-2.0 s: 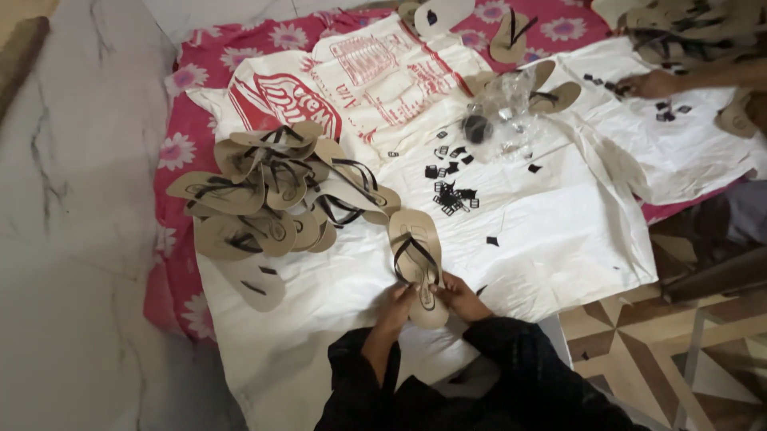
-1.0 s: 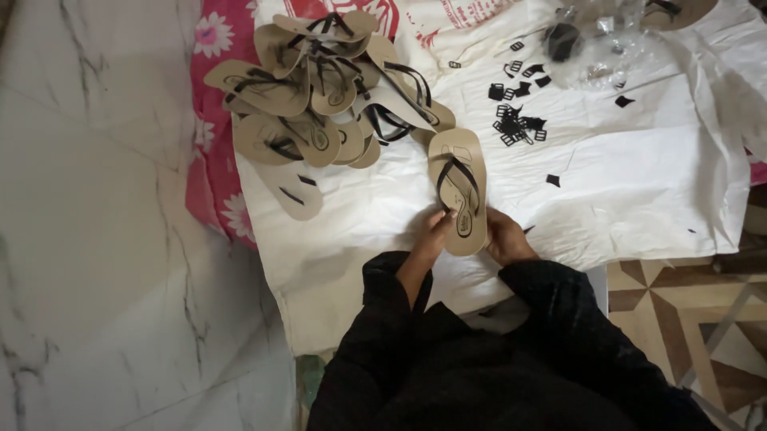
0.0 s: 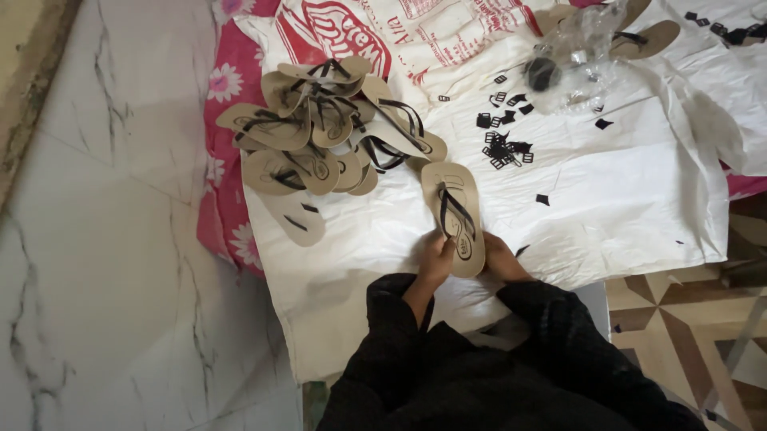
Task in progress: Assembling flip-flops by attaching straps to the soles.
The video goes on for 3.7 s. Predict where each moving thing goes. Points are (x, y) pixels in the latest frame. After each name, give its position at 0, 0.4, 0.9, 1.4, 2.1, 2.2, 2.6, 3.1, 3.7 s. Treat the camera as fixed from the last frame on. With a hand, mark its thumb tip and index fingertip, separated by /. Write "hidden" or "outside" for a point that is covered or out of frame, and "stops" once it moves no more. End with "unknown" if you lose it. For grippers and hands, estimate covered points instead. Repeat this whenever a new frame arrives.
tan flip-flop with black straps: (454, 218) (457, 214) (458, 209) (454, 204) (436, 180) (420, 140) (303, 98) (298, 103) (298, 103)
left hand: (455, 237)/(459, 231) (453, 236)/(458, 232) (469, 243)/(466, 239) (466, 241)/(467, 243) (459, 220)/(454, 218) (445, 192)/(441, 189) (334, 127)/(343, 131) (433, 221)/(432, 215) (440, 228)/(441, 223)
right hand: (476, 240)/(466, 241) (468, 242)/(462, 239) (473, 237)/(468, 243) (469, 235)/(465, 241) (495, 218)/(471, 228) (493, 220)/(471, 232) (484, 224)/(467, 233) (477, 229)/(462, 239) (465, 241)/(460, 244)

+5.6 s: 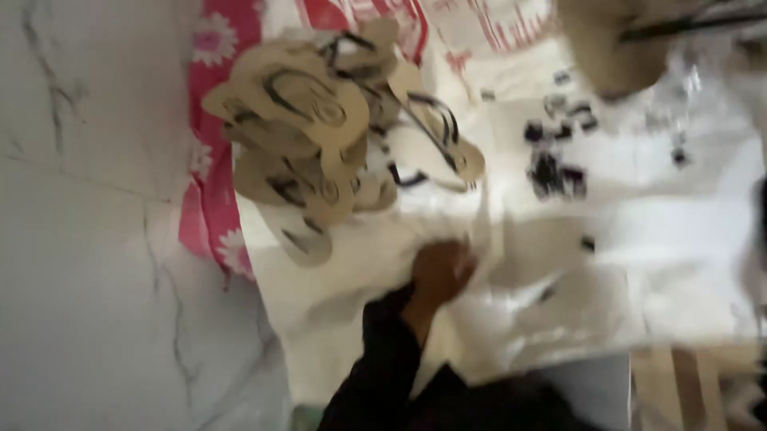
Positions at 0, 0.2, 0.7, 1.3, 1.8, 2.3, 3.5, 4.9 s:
tan flip-flop with loose black straps: hidden (437, 261) (422, 324) (466, 268) (471, 264) (487, 273) (481, 267) (476, 260)
left hand: (475, 267)/(466, 256) (447, 262)/(463, 252) (467, 263)/(480, 258) (424, 263)/(446, 241) (479, 277)/(474, 260) (479, 278)/(480, 269) (475, 273)/(480, 266) (466, 254)/(469, 241)

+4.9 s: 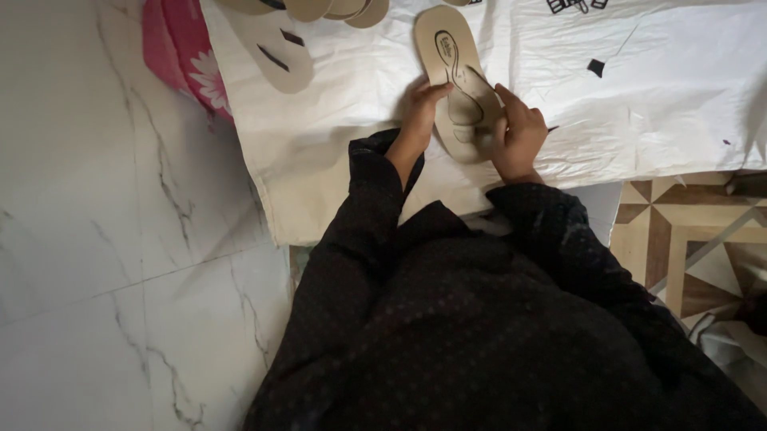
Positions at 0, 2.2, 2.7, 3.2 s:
tan flip-flop with loose black straps: (459, 84) (428, 112) (434, 114) (440, 117)
left hand: (449, 83)/(453, 71) outside unknown
right hand: (505, 114)/(499, 83) (519, 71)/(531, 34) unknown

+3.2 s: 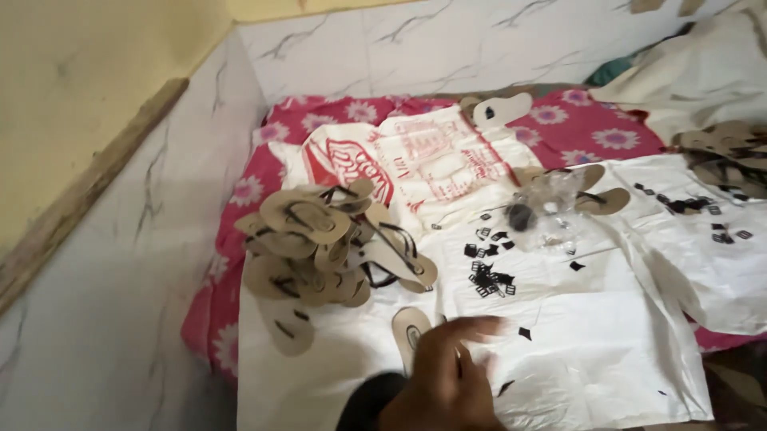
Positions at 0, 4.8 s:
tan flip-flop with loose black straps: (413, 340) (437, 373)
left hand: (474, 353)/(475, 347) outside
right hand: (450, 396)/(455, 373) (431, 369)/(440, 349)

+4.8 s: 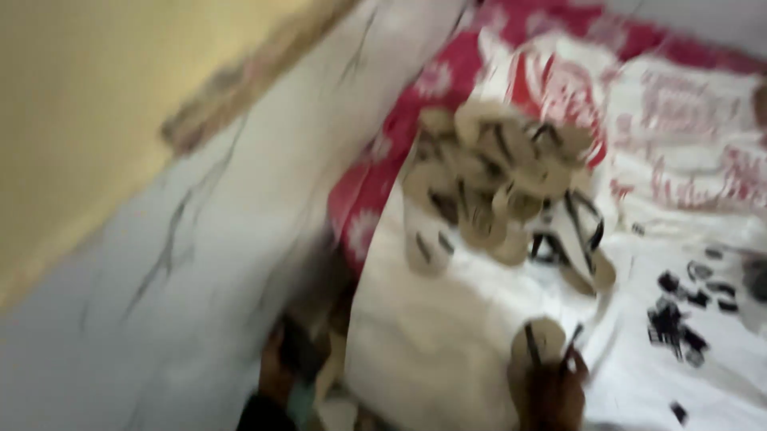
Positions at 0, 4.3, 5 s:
tan flip-flop with loose black straps: (538, 371) (527, 364) (500, 360)
right hand: (534, 364)/(557, 354) (542, 358)/(568, 345) (515, 367)/(543, 350)

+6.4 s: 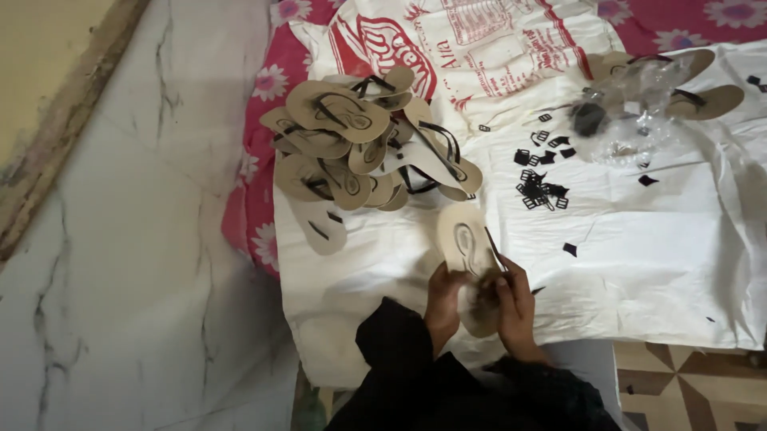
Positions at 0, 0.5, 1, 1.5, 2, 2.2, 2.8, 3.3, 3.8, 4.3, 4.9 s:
tan flip-flop with loose black straps: (471, 266) (463, 276) (460, 280) (462, 288) (477, 291) (469, 286) (470, 284) (477, 285) (470, 285) (461, 274) (474, 268)
left hand: (463, 272)/(465, 264) (453, 263)/(457, 267) (449, 265)/(455, 272) (462, 276)/(462, 273) (473, 281)/(473, 279) (470, 281)/(471, 280) (473, 279)/(471, 274) (478, 281)/(479, 279) (472, 283)/(477, 278) (453, 274)/(453, 266) (459, 266)/(463, 271)
right hand: (502, 280)/(502, 257) (501, 287)/(498, 256) (489, 299)/(483, 277) (474, 305)/(475, 274) (475, 292)/(482, 289) (480, 292)/(484, 286) (488, 297)/(486, 281) (489, 288)/(492, 280) (487, 289)/(487, 275) (470, 306)/(469, 293) (477, 290)/(477, 284)

